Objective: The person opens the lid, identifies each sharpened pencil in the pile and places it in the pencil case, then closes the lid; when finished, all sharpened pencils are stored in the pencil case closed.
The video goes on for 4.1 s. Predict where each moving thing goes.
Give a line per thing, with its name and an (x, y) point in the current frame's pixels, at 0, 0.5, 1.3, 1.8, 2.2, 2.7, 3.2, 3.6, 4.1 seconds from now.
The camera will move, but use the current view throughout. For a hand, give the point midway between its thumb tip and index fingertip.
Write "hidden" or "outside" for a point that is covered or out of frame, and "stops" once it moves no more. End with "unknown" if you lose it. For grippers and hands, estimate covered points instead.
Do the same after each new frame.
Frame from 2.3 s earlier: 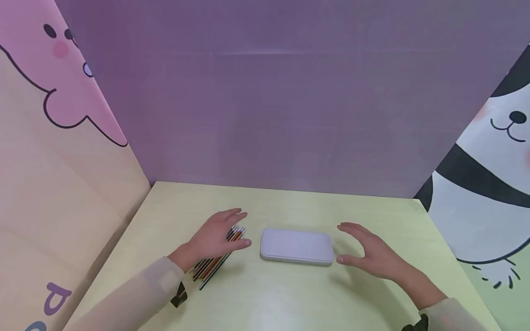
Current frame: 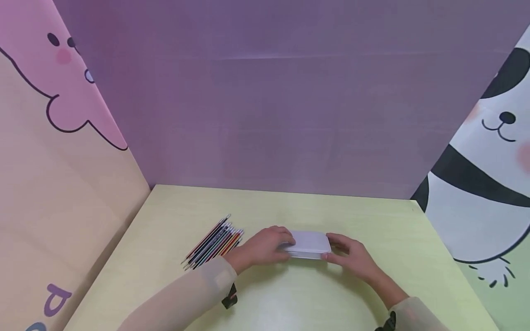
white hinged pencil case: (296, 245) (296, 247) (297, 248) (296, 247) (292, 247) (289, 246) (290, 242) (289, 239) (289, 237)
left hand: (301, 247) (301, 248) (297, 252) (296, 250) (285, 238) (280, 226) (281, 217) (277, 210) (271, 204)

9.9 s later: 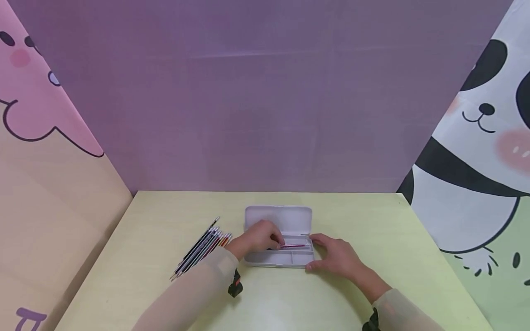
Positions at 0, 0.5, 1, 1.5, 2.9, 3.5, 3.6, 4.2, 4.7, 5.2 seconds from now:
black pencil: (197, 244) (197, 244) (197, 244) hidden (198, 242) (197, 241) (197, 240) (195, 238) (193, 235) (216, 228)
left hand: (290, 243) (290, 244) (290, 243) (281, 238) (213, 236) (211, 237) (211, 237) (210, 237) (208, 230) (230, 226)

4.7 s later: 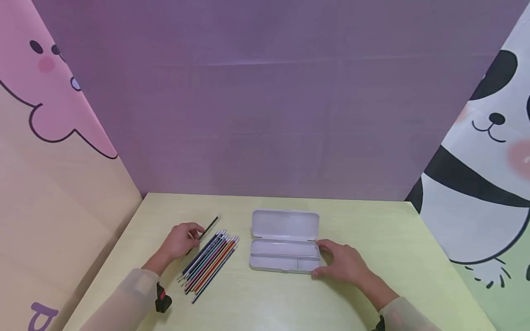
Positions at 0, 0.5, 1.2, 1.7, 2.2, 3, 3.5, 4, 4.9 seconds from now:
black pencil: (200, 238) (223, 231) (279, 242) (280, 248) (281, 253) stops
left hand: (214, 234) (236, 230) (284, 239) (289, 245) (290, 248) (289, 247) (267, 240) (227, 237) (216, 245)

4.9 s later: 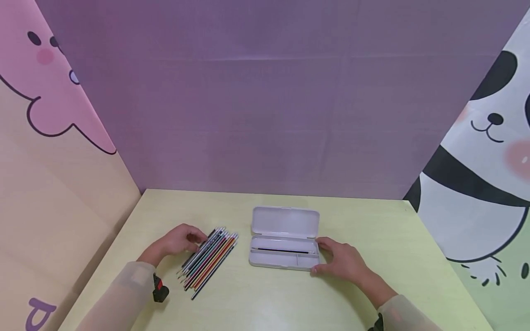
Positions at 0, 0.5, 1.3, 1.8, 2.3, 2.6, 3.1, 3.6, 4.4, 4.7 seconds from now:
dark navy pencil: (198, 250) (198, 244) (195, 239) (219, 230) (261, 232) (280, 240) (288, 245) stops
left hand: (216, 242) (215, 241) (213, 233) (234, 226) (275, 230) (292, 236) (298, 242) (298, 245) (294, 244) (281, 237)

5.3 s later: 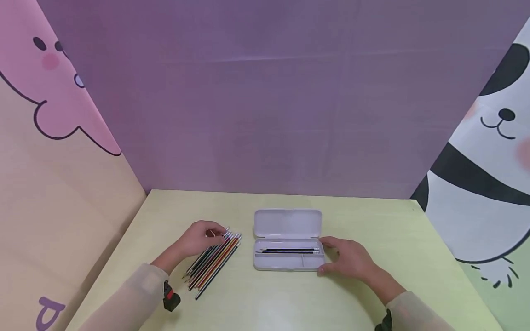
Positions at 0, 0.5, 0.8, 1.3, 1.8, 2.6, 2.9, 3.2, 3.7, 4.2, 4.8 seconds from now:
blue pencil: (206, 253) (206, 253) (206, 253) (203, 252) (203, 250) (202, 248) (202, 241) (213, 235) (256, 227) (287, 236) (290, 245)
left hand: (237, 233) (221, 243) (221, 244) (219, 244) (220, 244) (219, 242) (218, 237) (229, 230) (269, 226) (298, 234) (300, 244)

